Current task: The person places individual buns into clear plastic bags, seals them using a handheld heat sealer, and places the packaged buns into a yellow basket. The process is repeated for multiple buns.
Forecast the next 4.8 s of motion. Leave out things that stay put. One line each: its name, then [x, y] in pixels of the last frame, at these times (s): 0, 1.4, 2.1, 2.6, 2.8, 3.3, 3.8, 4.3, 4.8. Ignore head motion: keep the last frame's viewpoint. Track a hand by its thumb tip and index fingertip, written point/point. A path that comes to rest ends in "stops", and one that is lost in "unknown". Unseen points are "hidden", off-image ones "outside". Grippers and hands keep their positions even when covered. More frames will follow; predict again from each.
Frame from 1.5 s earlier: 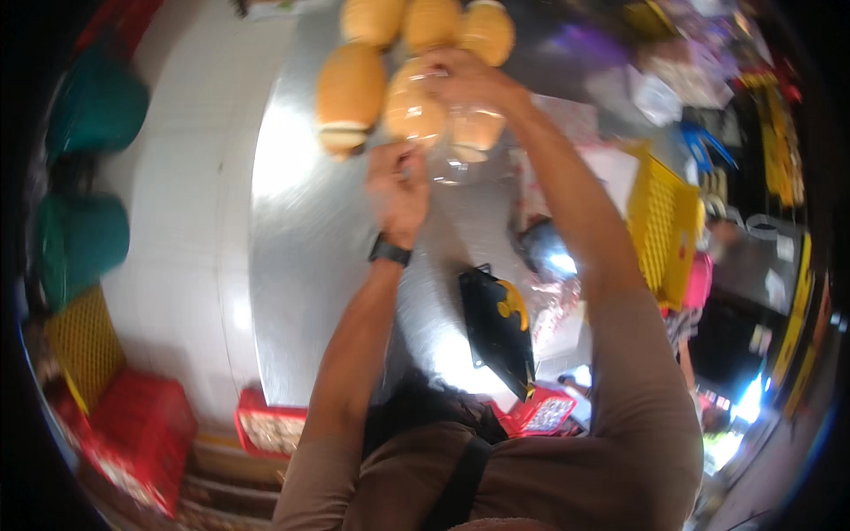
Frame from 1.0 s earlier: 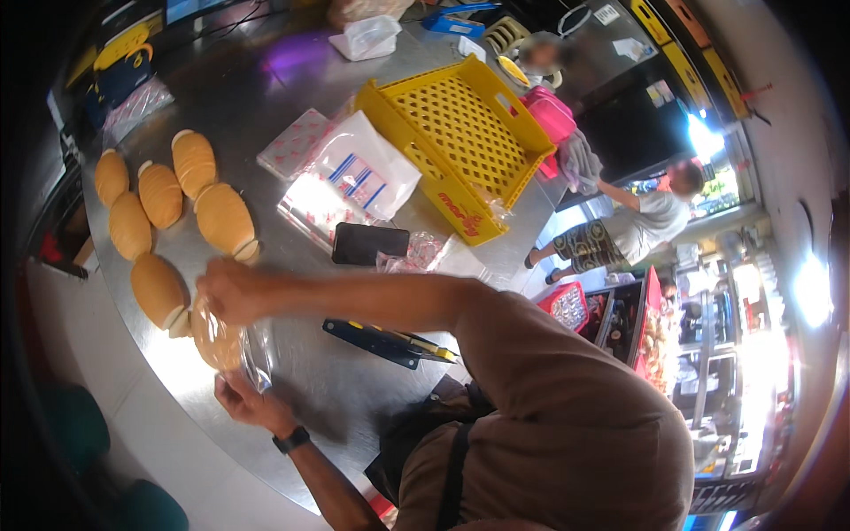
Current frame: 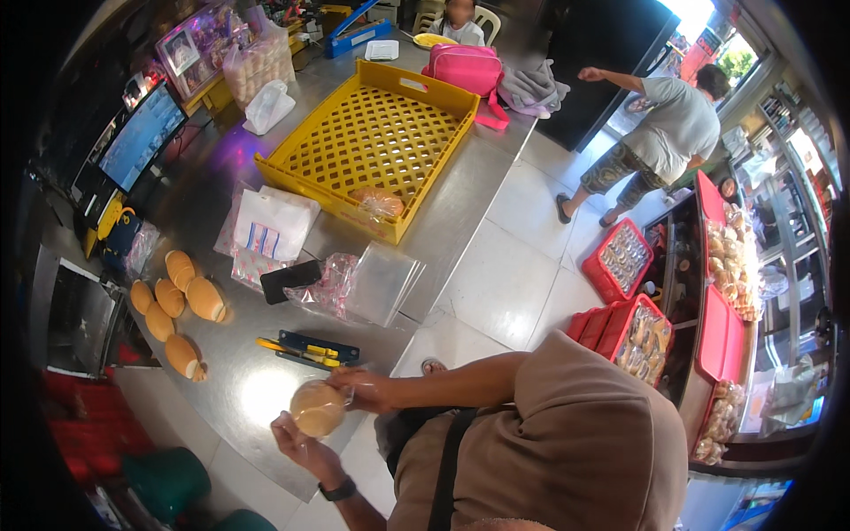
golden bread bun: [317, 408] [404, 378] [468, 362] [418, 370] [403, 370] [410, 384] [408, 444] [336, 397] [325, 384]
clear plastic bag: [319, 410] [409, 371] [443, 364] [412, 369] [396, 371] [410, 386] [404, 439] [341, 389] [330, 380]
left hand: [286, 421]/[296, 420] [352, 378]/[358, 355] [425, 377]/[422, 356] [358, 340]/[385, 313] [318, 357]/[344, 316] [350, 384]/[373, 351] [370, 398]/[407, 395] [361, 393]/[337, 377] [359, 371]/[336, 362]
right hand: [324, 379]/[331, 387] [419, 346]/[416, 327] [410, 396]/[406, 385] [456, 383]/[423, 358] [440, 384]/[416, 335] [431, 358]/[411, 343] [417, 419]/[393, 426] [344, 368]/[346, 365] [352, 344]/[352, 345]

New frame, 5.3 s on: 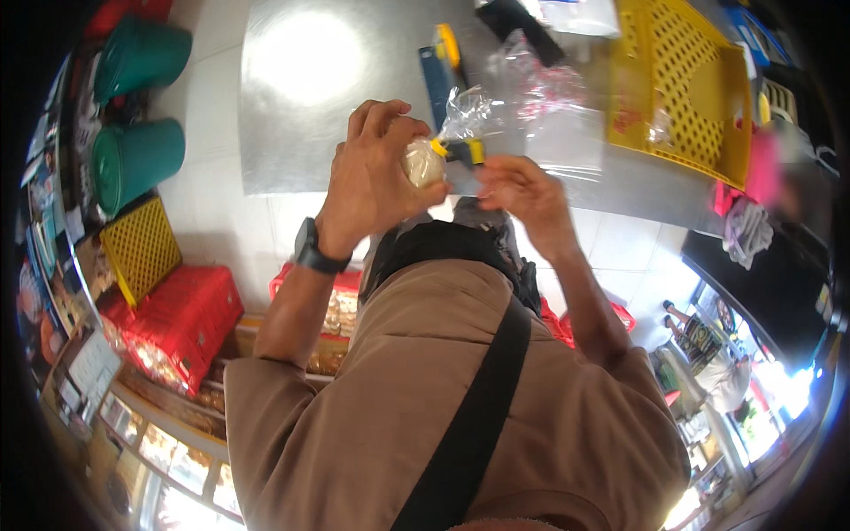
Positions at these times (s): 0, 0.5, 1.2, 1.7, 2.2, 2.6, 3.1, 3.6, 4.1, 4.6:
golden bread bun: [417, 162] [692, 149] [675, 121] stops
clear plastic bag: [433, 149] [696, 159] [676, 123] stops
clear plastic bag: hidden [634, 152] [576, 138] [566, 133] [538, 118] [579, 150] [610, 179] [343, 91] [299, 57] [334, 30]
left hand: [431, 185]/[424, 132] [609, 214]/[622, 166] [555, 146]/[555, 141] [548, 151]/[550, 147] [548, 201]/[561, 180] [579, 206]/[595, 171] [602, 152]/[595, 154] [259, 53]/[303, 63] [254, 41]/[270, 34] [312, 4]/[310, 2]
right hand: [493, 191]/[489, 161] [694, 163]/[695, 139] [591, 171]/[594, 153] [570, 159]/[571, 140] [529, 178]/[534, 134] [612, 154]/[591, 108] [644, 140]/[630, 131] [385, 5]/[382, 29] outside outside

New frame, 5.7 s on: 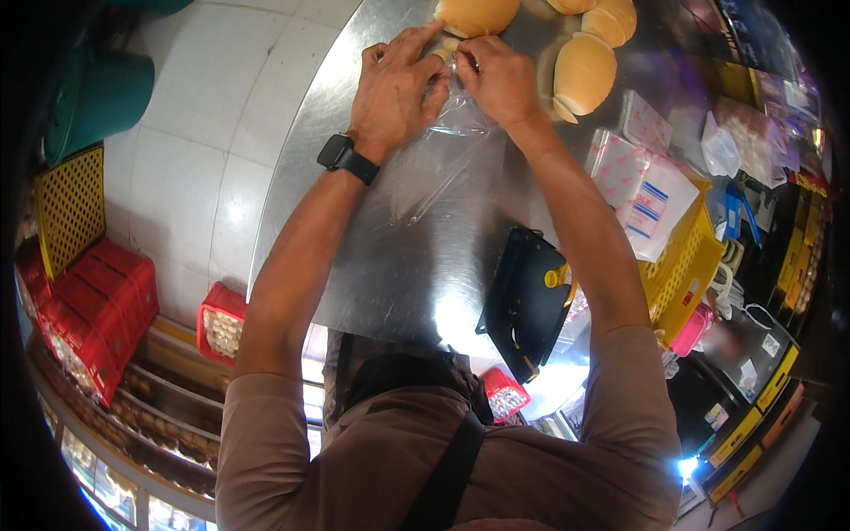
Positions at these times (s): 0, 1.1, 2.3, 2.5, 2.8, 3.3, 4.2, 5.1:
golden bread bun: [475, 13] [475, 13] [465, 1] [472, 9] [565, 105] [566, 380] [505, 454] [576, 495]
clear plastic bag: [445, 153] [450, 130] [464, 49] [446, 60] [508, 139] [553, 378] [502, 449] [582, 482]
left hand: [440, 82]/[439, 72] [454, 60]/[450, 50] [437, 40]/[426, 33] [442, 30]/[426, 14] [545, 88]/[527, 73] [569, 403]/[568, 375] [511, 435]/[496, 431] [575, 470]/[578, 461]
right hand: [459, 58]/[463, 47] [474, 40]/[482, 30] outside/[503, 2] [525, 18]/[520, 21] [608, 110]/[592, 102] [587, 340]/[571, 336] [536, 418]/[525, 425] [598, 496]/[612, 473]

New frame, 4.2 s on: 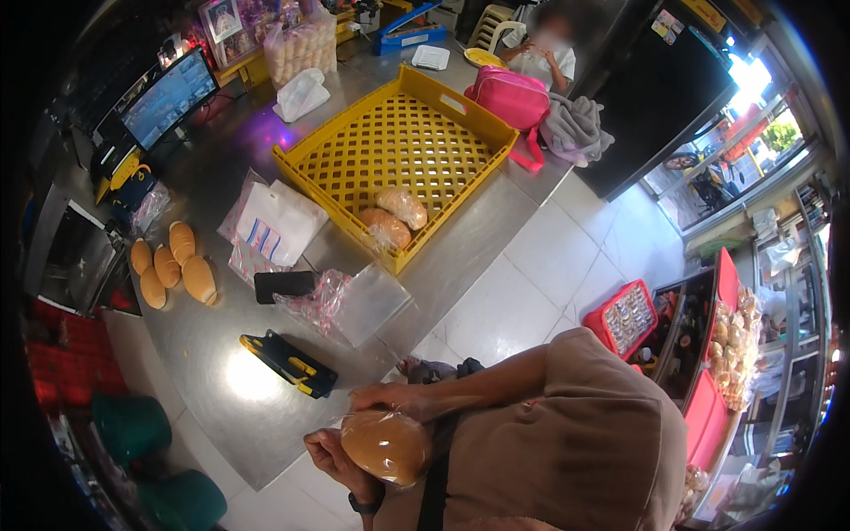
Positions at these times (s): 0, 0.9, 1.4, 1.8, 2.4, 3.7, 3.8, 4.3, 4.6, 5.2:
golden bread bun: [386, 446] [348, 432] [338, 425] [332, 420] [317, 390] hidden hidden [323, 403] [323, 418] [349, 371]
clear plastic bag: [388, 443] [340, 413] [358, 443] [343, 422] [320, 395] [318, 372] [320, 371] [324, 398] [323, 418] [335, 374]
left hand: [321, 434]/[334, 440] [318, 415]/[325, 404] [382, 450]/[379, 437] [290, 413]/[303, 397] [267, 413]/[282, 381] [317, 398]/[296, 384] [319, 397]/[298, 384] [327, 387]/[309, 376] [309, 393]/[308, 388] [320, 369]/[314, 360]
right hand: [353, 401]/[356, 414] [320, 418]/[298, 387] [341, 447]/[326, 440] [354, 424]/[300, 408] [345, 375]/[306, 349] [313, 370]/[318, 368] [317, 370]/[321, 368] [324, 364]/[329, 359] [298, 387]/[291, 359] [331, 329]/[321, 346]

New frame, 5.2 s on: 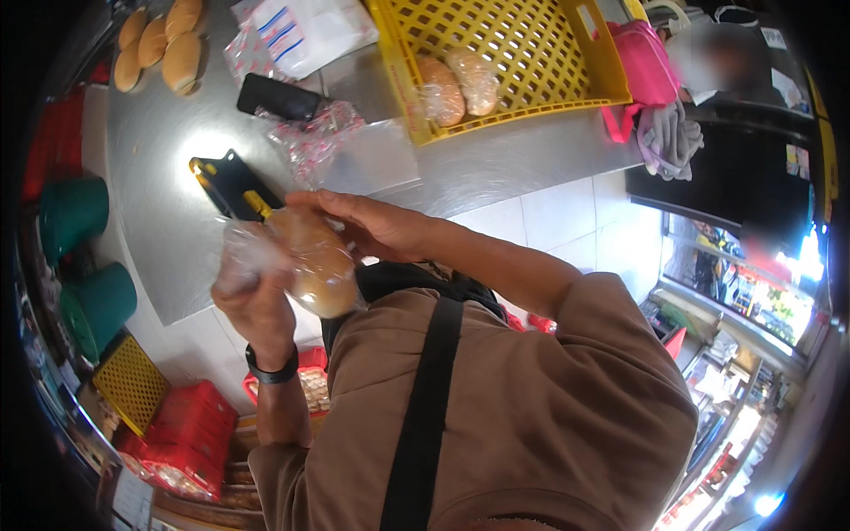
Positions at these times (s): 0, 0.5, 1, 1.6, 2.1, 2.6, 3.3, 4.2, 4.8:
golden bread bun: [313, 262] [528, 59] [504, 72] stops
clear plastic bag: [295, 259] [529, 74] [506, 77] stops
golden bread bun: [182, 62] [182, 62] [182, 62] [182, 62] [182, 62] [182, 62] [183, 76] [184, 82] [163, 83]
clear plastic bag: hidden [381, 158] [382, 172] [302, 158] [175, 149] [216, 116] [216, 79] [213, 86] [194, 95]
left hand: [279, 262]/[275, 240] [376, 174]/[371, 167] [367, 178]/[367, 171] [238, 149]/[237, 141] [125, 133]/[138, 130] [193, 114]/[197, 111] [191, 100]/[188, 102] [188, 107]/[183, 112] [146, 119]/[153, 115]
right hand: [316, 205]/[292, 209] [528, 61]/[531, 45] [406, 173]/[398, 139] [295, 94]/[300, 93] [182, 83]/[185, 91] [213, 75]/[213, 76] [198, 55]/[205, 49] [200, 54]/[207, 53] [193, 50]/[198, 55]

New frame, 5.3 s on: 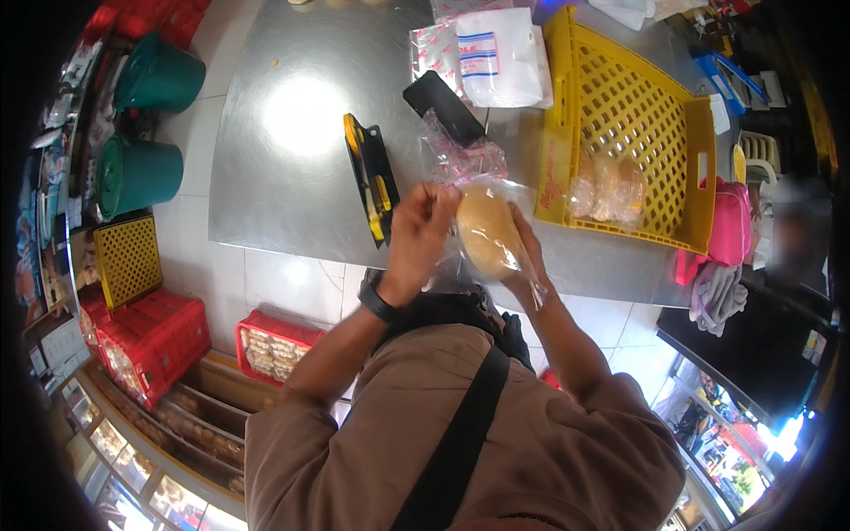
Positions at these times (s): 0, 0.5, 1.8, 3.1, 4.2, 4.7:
golden bread bun: [487, 231] [504, 356] [502, 304] [464, 266] [470, 260] [470, 260]
clear plastic bag: [491, 242] [491, 345] [499, 273] [474, 241] stops
left hand: [449, 193]/[446, 206] [495, 260]/[488, 261] [474, 271]/[477, 261] [472, 272]/[459, 234] [481, 273]/[472, 224] [483, 273]/[473, 220]
right hand: [513, 205]/[485, 205] [509, 312]/[474, 312] [534, 239]/[519, 248] [496, 219]/[495, 205] [492, 235]/[487, 228] [490, 236]/[487, 230]

